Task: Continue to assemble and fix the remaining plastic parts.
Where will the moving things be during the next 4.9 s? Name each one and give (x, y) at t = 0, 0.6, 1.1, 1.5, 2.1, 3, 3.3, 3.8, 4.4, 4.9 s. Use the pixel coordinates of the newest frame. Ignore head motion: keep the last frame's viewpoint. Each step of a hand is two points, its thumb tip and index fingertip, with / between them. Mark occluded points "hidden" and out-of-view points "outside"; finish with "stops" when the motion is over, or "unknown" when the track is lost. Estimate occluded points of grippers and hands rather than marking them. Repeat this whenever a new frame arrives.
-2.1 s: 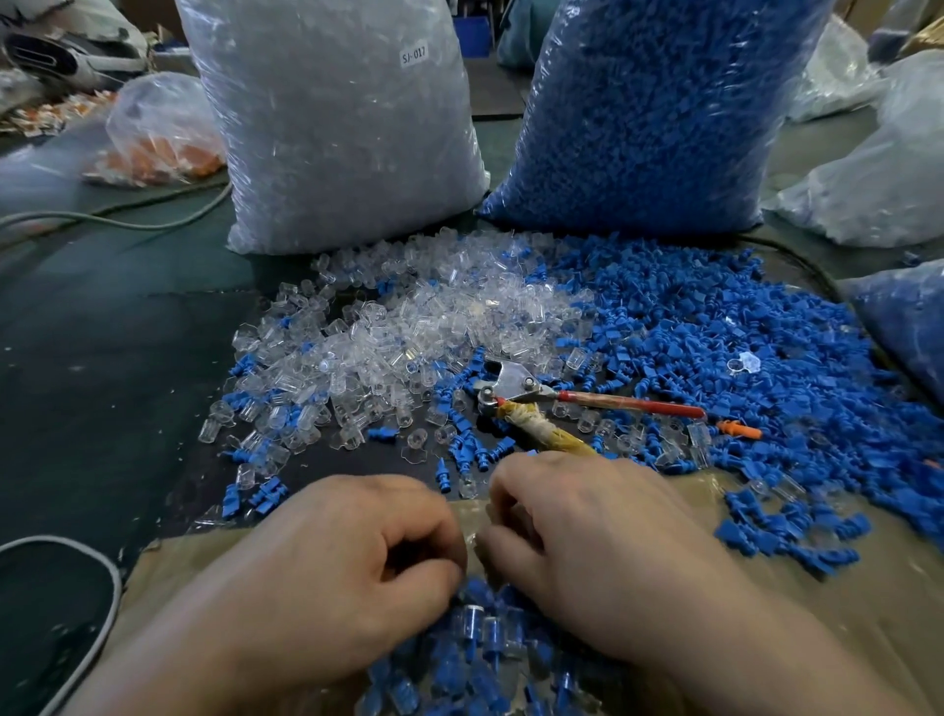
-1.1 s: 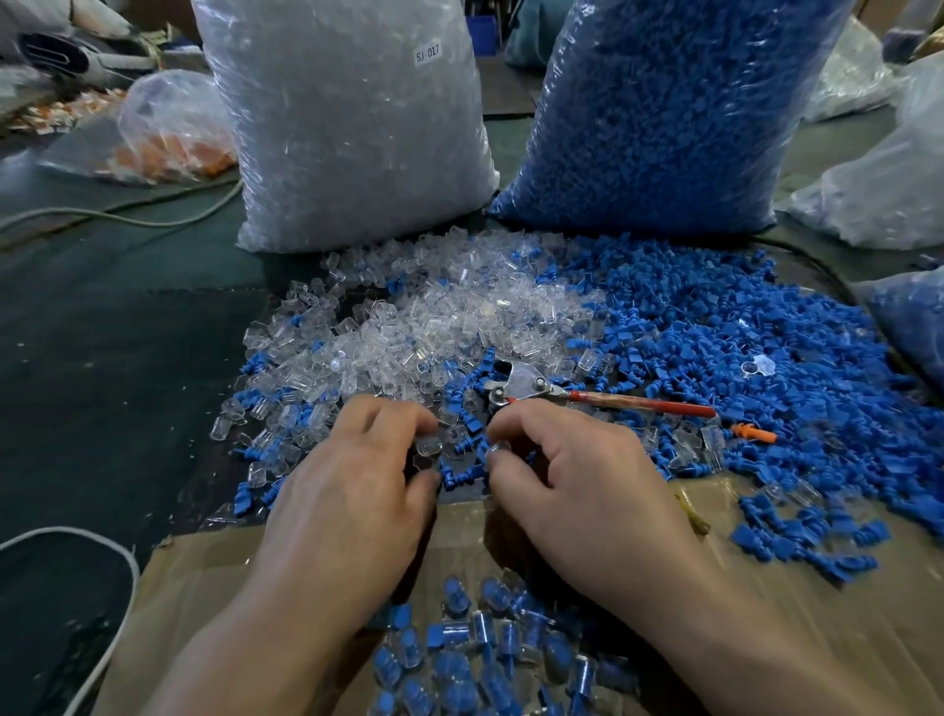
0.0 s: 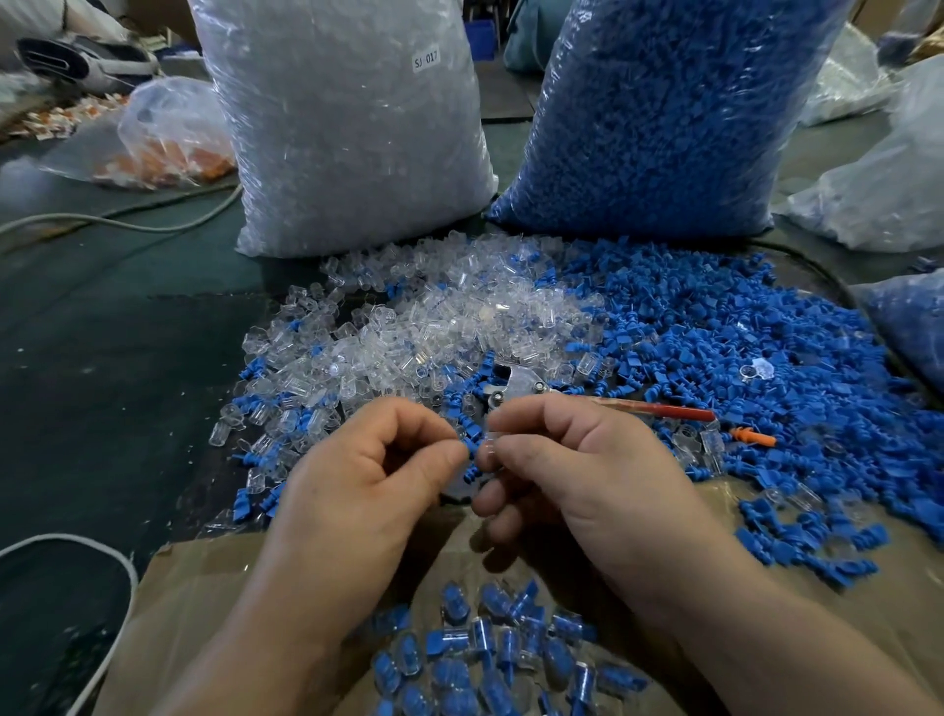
pliers with red and yellow handles: (543, 390) (543, 390) (543, 390) (551, 413) (543, 380) (500, 433) (543, 405) (580, 396) stops
small blue plastic insert: (469, 469) (491, 453) (484, 468) (453, 448) (424, 420) (405, 402) (416, 428) (477, 464) (486, 462) (444, 572)
small clear plastic cap: (488, 444) (499, 446) (492, 461) (444, 455) (416, 429) (402, 413) hidden hidden hidden hidden
left hand: (475, 462)/(457, 434) (507, 456)/(488, 446) (483, 473)/(493, 456) (455, 482)/(447, 459) (421, 440)/(417, 425) (401, 426)/(407, 410) (409, 433)/(414, 441) (473, 466)/(474, 449) (474, 431)/(478, 481) (444, 548)/(454, 536)
right hand: (489, 443)/(477, 436) (499, 445)/(473, 441) (496, 445)/(498, 455) (538, 453)/(552, 366) (558, 433)/(557, 369) (504, 481)/(504, 426) (536, 448)/(558, 378) (479, 461)/(503, 463) (485, 469)/(502, 497) (516, 468)/(532, 488)

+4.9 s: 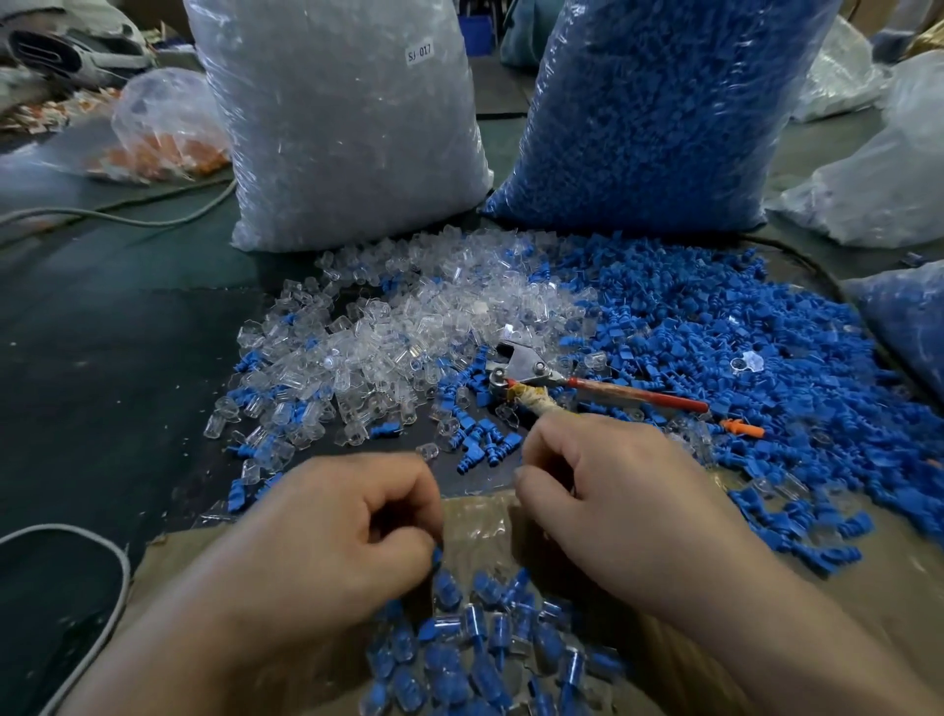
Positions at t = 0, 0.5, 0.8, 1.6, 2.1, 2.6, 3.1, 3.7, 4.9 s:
pliers with red and yellow handles: (555, 391) (555, 391) (555, 391) (555, 391) (555, 391) (555, 391) (555, 391) (553, 393) (513, 427)
small blue plastic insert: (437, 557) (524, 574) stops
small blue plastic insert: hidden hidden hidden hidden (486, 456) (465, 451) (452, 449) (444, 437) (421, 407)
small clear plastic cap: (426, 452) (426, 452) (441, 469) (476, 490) (452, 460) (455, 456) (444, 455) (436, 442) (415, 415)
left hand: (437, 534)/(446, 522) (456, 463)/(447, 408) (459, 476)/(457, 459) (492, 521)/(496, 489) (452, 477)/(454, 448) (457, 477)/(463, 448) (457, 464)/(448, 443) (438, 465)/(443, 444) (420, 437)/(425, 414)
right hand: (507, 455)/(523, 475) (458, 453)/(484, 425) (498, 441)/(508, 441) (520, 444)/(518, 444) (488, 447)/(484, 435) (469, 460)/(460, 464) (514, 449)/(505, 364) (543, 430)/(566, 365) (532, 477)/(516, 433)

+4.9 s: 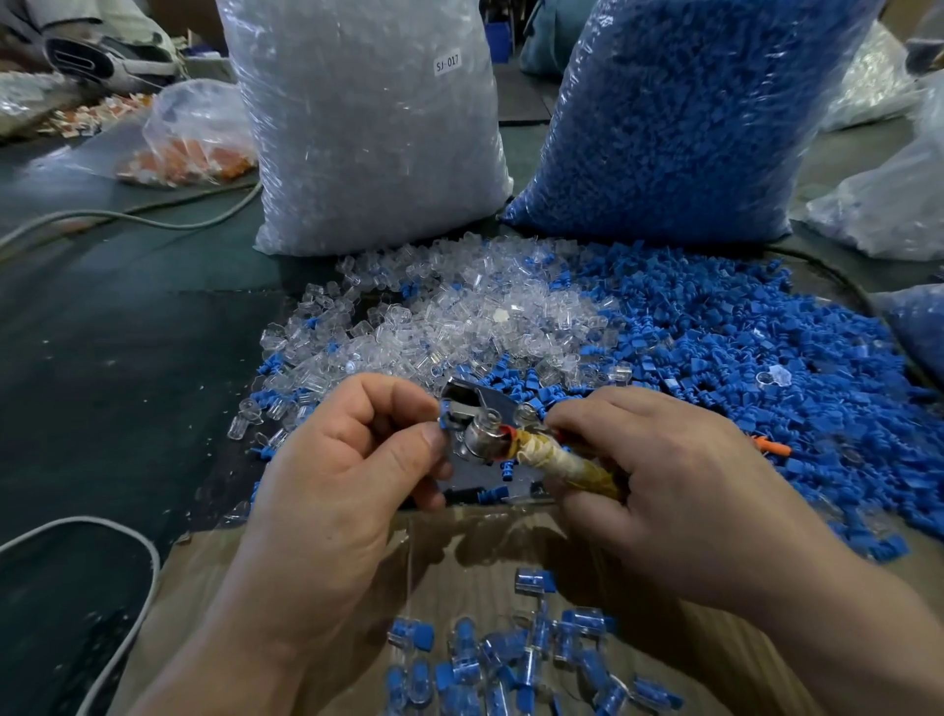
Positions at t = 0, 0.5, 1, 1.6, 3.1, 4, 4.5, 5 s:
pliers with red and yellow handles: (537, 440) (565, 413) (581, 409) stops
small blue plastic insert: (444, 418) (468, 428) (493, 439) (500, 529) hidden hidden hidden hidden
small clear plastic cap: (441, 427) hidden hidden (492, 525) hidden hidden hidden hidden
small blue plastic insert: hidden hidden hidden hidden hidden (513, 443) (506, 421) (495, 436)
small clear plastic cap: hidden hidden hidden hidden hidden (445, 424) (448, 422) (476, 441)
left hand: (443, 447)/(448, 424) (470, 459)/(484, 439) (483, 437)/(493, 432) (496, 526)/(504, 507) (458, 481)/(447, 431) (449, 436)/(444, 390) (455, 452)/(459, 392) (474, 452)/(475, 420)
right hand: (554, 491)/(537, 445) (553, 453)/(580, 383) (523, 442)/(527, 463) (512, 493)/(554, 529) (463, 485)/(503, 450) (506, 446)/(531, 455) (512, 434)/(498, 415) (498, 451)/(495, 433)

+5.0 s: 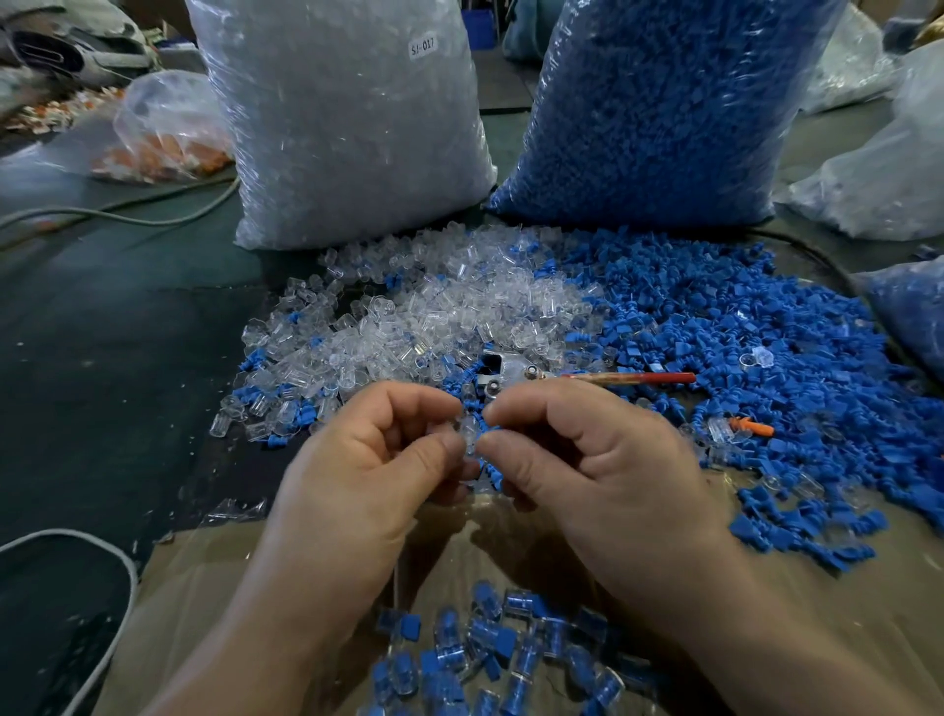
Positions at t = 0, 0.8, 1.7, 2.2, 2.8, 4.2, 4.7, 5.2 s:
pliers with red and yellow handles: (553, 376) (553, 376) (543, 398) (500, 429) (517, 437) (571, 392) stops
small blue plastic insert: (481, 425) (464, 431) (435, 423) (412, 419) (423, 420) (494, 443) hidden hidden
small clear plastic cap: (463, 431) (456, 431) (427, 432) (409, 426) (420, 426) hidden hidden hidden
left hand: (460, 442)/(462, 409) (462, 461)/(463, 428) (423, 437)/(437, 423) (412, 423)/(414, 405) (415, 428)/(425, 408) (490, 427)/(493, 454) (490, 574)/(491, 549) (439, 450)/(416, 395)
right hand: (484, 439)/(481, 421) (487, 442)/(463, 421) (546, 428)/(558, 371) (531, 468)/(518, 398) (500, 482)/(514, 422) (487, 458)/(519, 504) (478, 498)/(515, 451) (470, 460)/(497, 457)

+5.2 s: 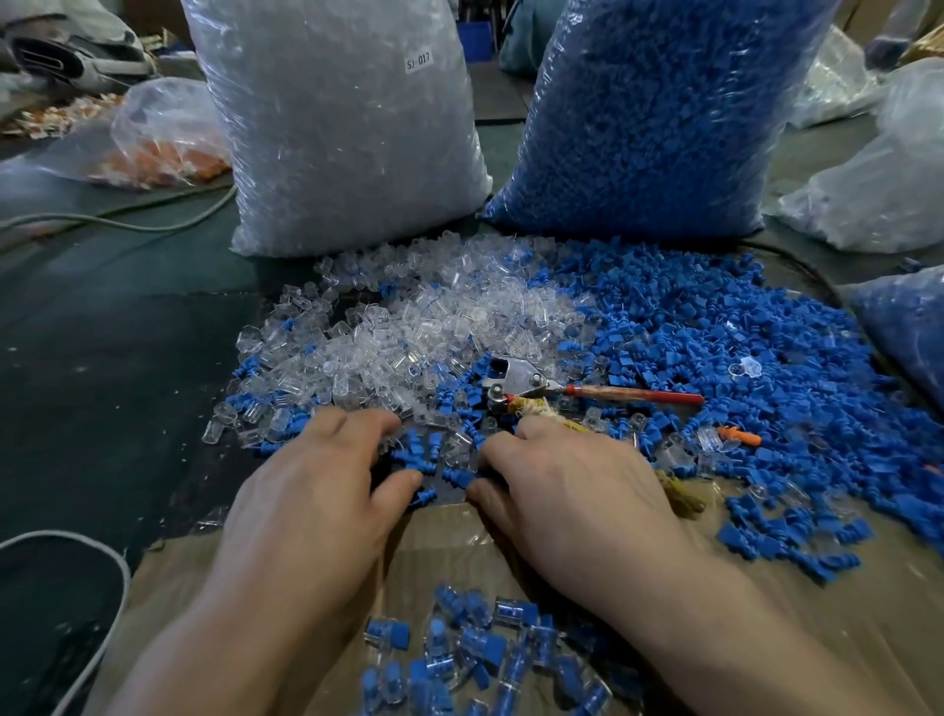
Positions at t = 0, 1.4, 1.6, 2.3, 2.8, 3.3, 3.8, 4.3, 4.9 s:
pliers with red and yellow handles: (561, 402) (561, 402) (561, 402) (561, 402) (561, 402) (534, 390) (490, 438) (496, 446) (497, 448)
small blue plastic insert: (460, 478) (510, 417) (495, 428) (461, 451) (447, 446) (425, 443) (397, 412) (409, 424) (409, 422)
small clear plastic cap: hidden (413, 424) (420, 431) (455, 449) (440, 452) (419, 450) (396, 423) (407, 433) (409, 432)
left hand: (426, 457)/(405, 402) (398, 423)/(410, 421) (401, 426)/(419, 427) (454, 460)/(469, 429) (443, 466)/(447, 443) (420, 466)/(429, 447) (390, 433)/(392, 408) (399, 442)/(410, 427) (404, 439)/(403, 416)
right hand: (456, 467)/(484, 465) (517, 417)/(498, 404) (506, 420)/(489, 428) (461, 463)/(450, 448) (490, 458)/(471, 391) (540, 416)/(555, 370) (501, 476)/(501, 409) (510, 490)/(503, 411) (499, 491)/(508, 441)

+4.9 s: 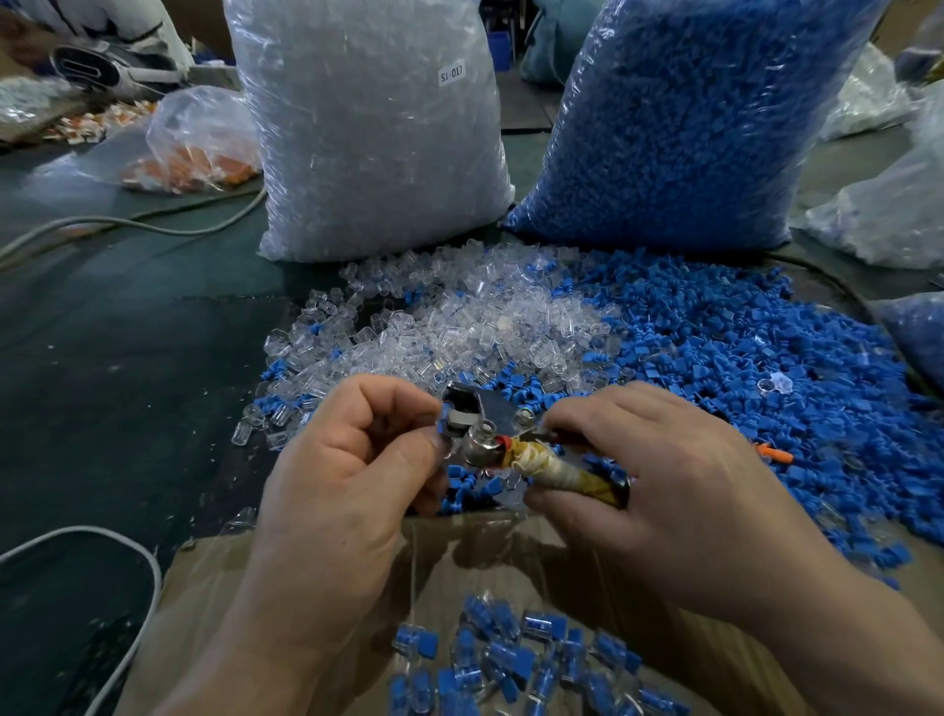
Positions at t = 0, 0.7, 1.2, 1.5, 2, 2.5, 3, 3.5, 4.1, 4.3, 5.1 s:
pliers with red and yellow handles: (537, 450) (579, 408) stops
small blue plastic insert: (443, 424) (506, 464) (505, 451) (528, 524) (478, 575) stops
small clear plastic cap: (441, 434) (474, 443) (499, 451) (521, 514) (484, 590) stops
small clear plastic cap: hidden hidden hidden hidden hidden hidden hidden (439, 433) (473, 460) (469, 457) (496, 449)
small blue plastic insert: hidden hidden hidden hidden hidden hidden hidden hidden hidden (499, 474) (507, 448)
left hand: (440, 440)/(441, 418) (499, 467)/(508, 454) (493, 432)/(489, 482) (525, 530)/(519, 508) (436, 480)/(380, 436) (491, 460)/(471, 429) (497, 485)/(498, 450) (460, 447)/(438, 415) (480, 469)/(484, 435) (478, 468)/(487, 436) (500, 467)/(499, 442)
right hand: (534, 494)/(539, 445) (516, 459)/(525, 474) (504, 456)/(522, 485) (540, 490)/(573, 541) (489, 505)/(520, 470) (491, 465)/(525, 468) (510, 455)/(535, 469) (488, 475)/(504, 451) (459, 503)/(474, 451) (490, 485)/(487, 468) (508, 452)/(490, 446)

